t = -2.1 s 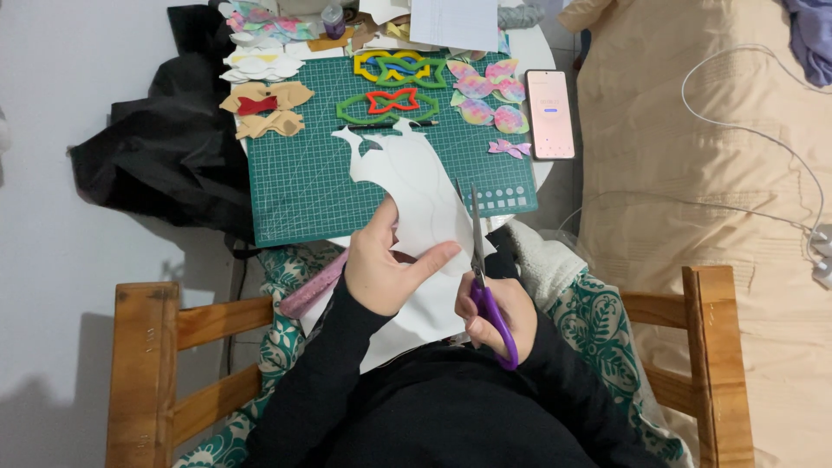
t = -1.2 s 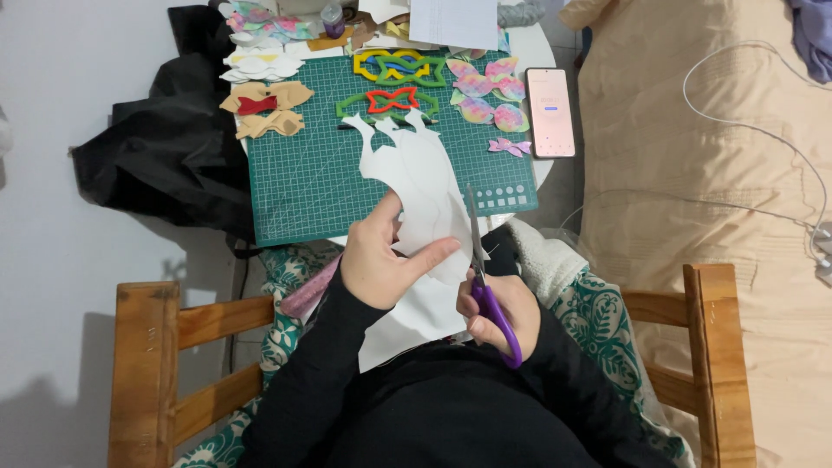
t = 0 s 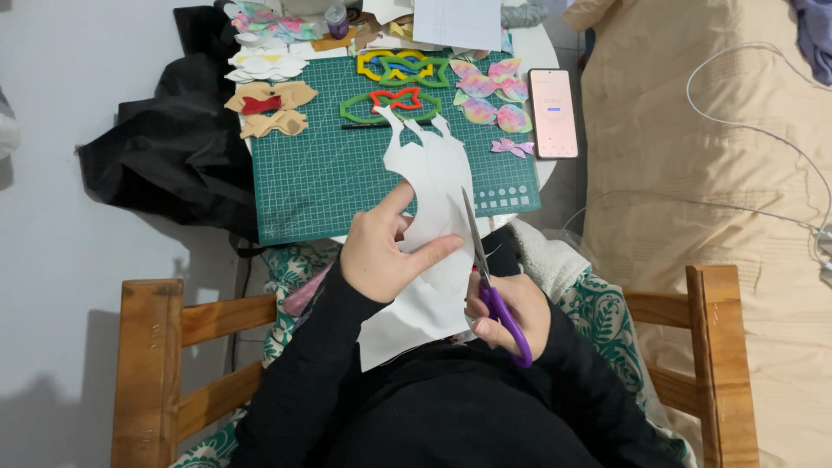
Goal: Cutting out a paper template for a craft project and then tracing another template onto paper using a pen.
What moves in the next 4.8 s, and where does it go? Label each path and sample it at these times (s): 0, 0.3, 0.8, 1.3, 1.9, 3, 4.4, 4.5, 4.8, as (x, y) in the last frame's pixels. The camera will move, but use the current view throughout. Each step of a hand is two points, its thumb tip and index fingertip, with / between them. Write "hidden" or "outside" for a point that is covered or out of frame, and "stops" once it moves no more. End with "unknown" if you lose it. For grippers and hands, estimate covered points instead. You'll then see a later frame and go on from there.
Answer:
white cut-out sheet with traced bow outline: (438, 208) (439, 211) (446, 213) (452, 221) (452, 224) (455, 232) (460, 238) (461, 238) (466, 244)
left hand: (453, 242)/(428, 188) (453, 234)/(418, 212) (449, 242)/(433, 190) (457, 249)/(445, 193) (450, 249)/(443, 190) (458, 244)/(427, 185) (461, 220)/(434, 242) (468, 222)/(436, 251) (470, 232)/(455, 240)
right hand: (469, 329)/(484, 324) (470, 331)/(486, 323) (470, 328)/(482, 315) (476, 331)/(484, 310) (474, 327)/(496, 314) (448, 311)/(473, 307) (454, 321)/(473, 313) (450, 316)/(467, 316) (449, 305)/(452, 324)

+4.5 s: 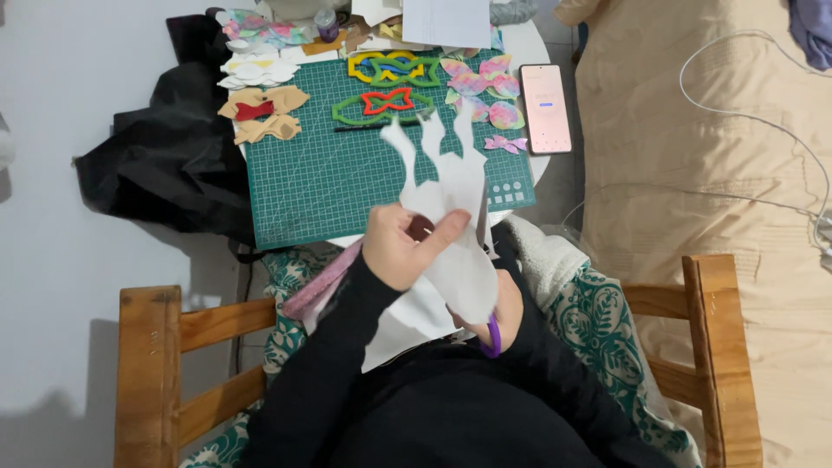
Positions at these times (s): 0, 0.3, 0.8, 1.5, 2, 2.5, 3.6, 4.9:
white cut-out sheet with traced bow outline: (455, 234) (460, 240) (462, 244) (461, 246) (456, 247) (448, 255) (453, 255) (442, 262)
left hand: (460, 218)/(430, 247) (464, 227)/(449, 236) (460, 228)/(449, 226) (461, 231)/(451, 231) (454, 230)/(443, 229) (457, 213)/(425, 224) (454, 223)/(425, 260) (464, 228)/(429, 257)
right hand: (448, 312)/(466, 312) (447, 302)/(450, 320) (451, 307)/(455, 329) (447, 289)/(454, 312) (454, 293)/(459, 312) (449, 293)/(454, 308) (454, 288)/(460, 295) (448, 306)/(457, 294)

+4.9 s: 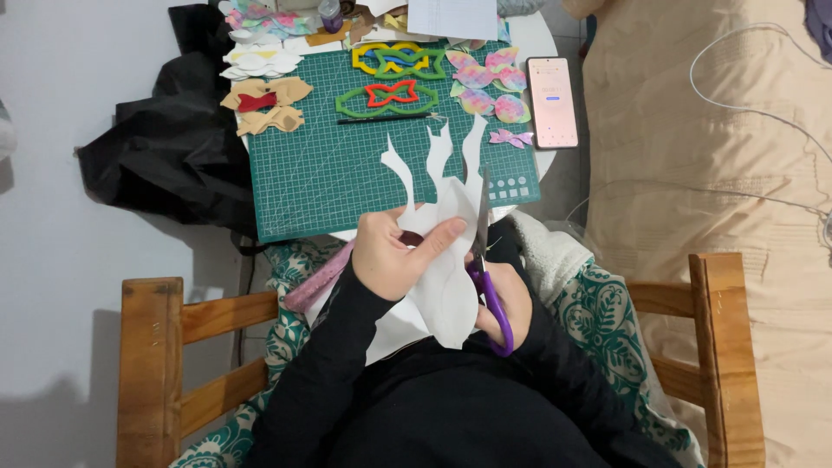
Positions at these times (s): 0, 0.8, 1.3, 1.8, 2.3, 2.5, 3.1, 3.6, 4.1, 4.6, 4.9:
purple-handled scissors: (478, 261) (479, 264) (482, 267) (481, 268) (483, 266) (483, 266) (483, 263) (484, 265) (485, 265) (484, 267) (491, 274)
white cut-out sheet with traced bow outline: (445, 257) (441, 263) (437, 261) (439, 256) (437, 256) (437, 256) (435, 262) (435, 262) (450, 258) (455, 270) (457, 275)
left hand: (467, 223)/(431, 252) (463, 228)/(438, 246) (455, 227)/(437, 244) (456, 226)/(448, 230) (454, 227)/(450, 226) (453, 226)/(446, 223) (457, 220)/(455, 226) (455, 219)/(454, 228) (463, 226)/(456, 230) (465, 233)/(456, 238) (469, 245)/(462, 248)
right hand: (450, 301)/(459, 289) (452, 300)/(469, 298) (455, 307)/(476, 310) (452, 308)/(473, 308) (456, 306)/(477, 305) (456, 307)/(477, 309) (459, 303)/(477, 298) (464, 304)/(487, 304) (460, 305)/(480, 311) (459, 312)/(475, 312) (462, 320)/(480, 318)

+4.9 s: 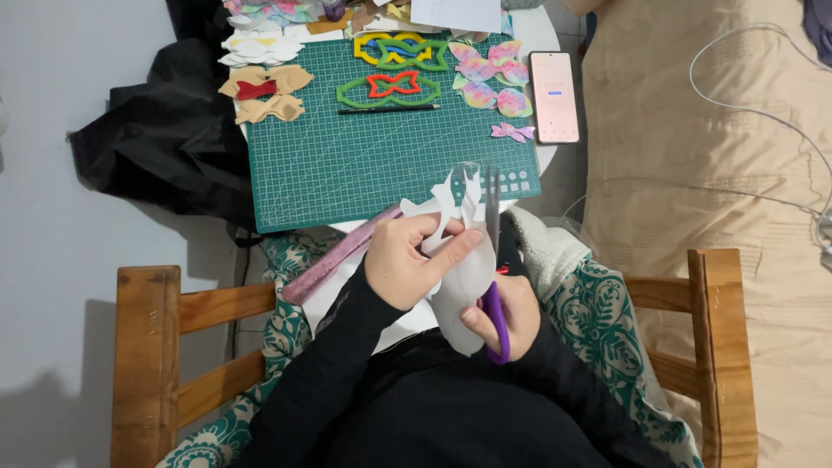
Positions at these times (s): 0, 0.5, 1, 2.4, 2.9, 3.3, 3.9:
purple-handled scissors: (493, 266) (515, 225) (528, 212) (486, 269) (489, 271) (492, 275) (546, 254)
white cut-out sheet with traced bow outline: (460, 266) (428, 264) (416, 222) (403, 223) (403, 224) (405, 229) (416, 222)
left hand: (473, 235)/(465, 239) (468, 250)/(458, 195) (475, 244)/(468, 220) (459, 232)/(462, 215) (462, 229)/(465, 216) (470, 234)/(471, 229) (468, 258)/(460, 278)
right hand: (463, 312)/(481, 310) (477, 262)/(481, 253) (484, 231)/(488, 232) (457, 314)/(468, 303) (451, 318)/(472, 317) (461, 320)/(469, 312) (494, 270)/(489, 265)

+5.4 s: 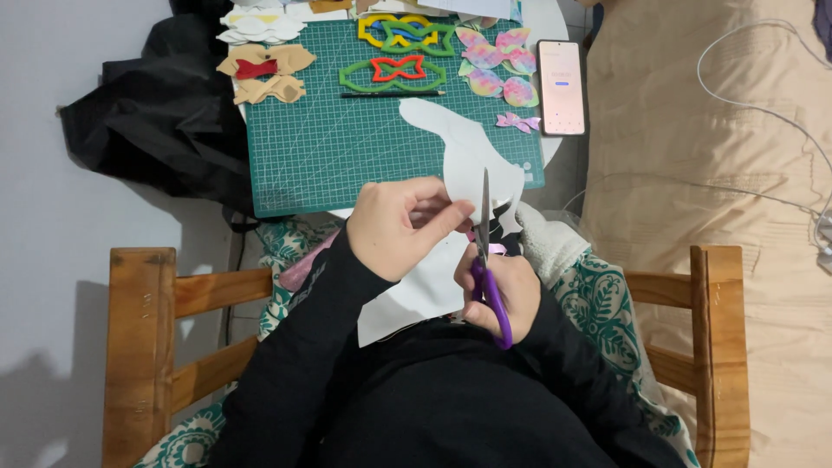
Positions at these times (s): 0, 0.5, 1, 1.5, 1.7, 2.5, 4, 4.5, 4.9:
left hand: (470, 203)/(462, 217) (467, 206)/(461, 220) (476, 220)/(472, 231) (474, 220)/(472, 228) (475, 217)/(474, 224) (475, 215)/(468, 227) (464, 211)/(443, 142) (473, 214)/(446, 147) (473, 215)/(450, 150)
right hand: (458, 316)/(467, 288) (458, 316)/(469, 295) (464, 316)/(466, 295) (467, 314)/(463, 297) (466, 316)/(466, 305) (469, 319)/(468, 297) (468, 315)/(475, 304) (464, 312)/(472, 296) (471, 311)/(475, 296)

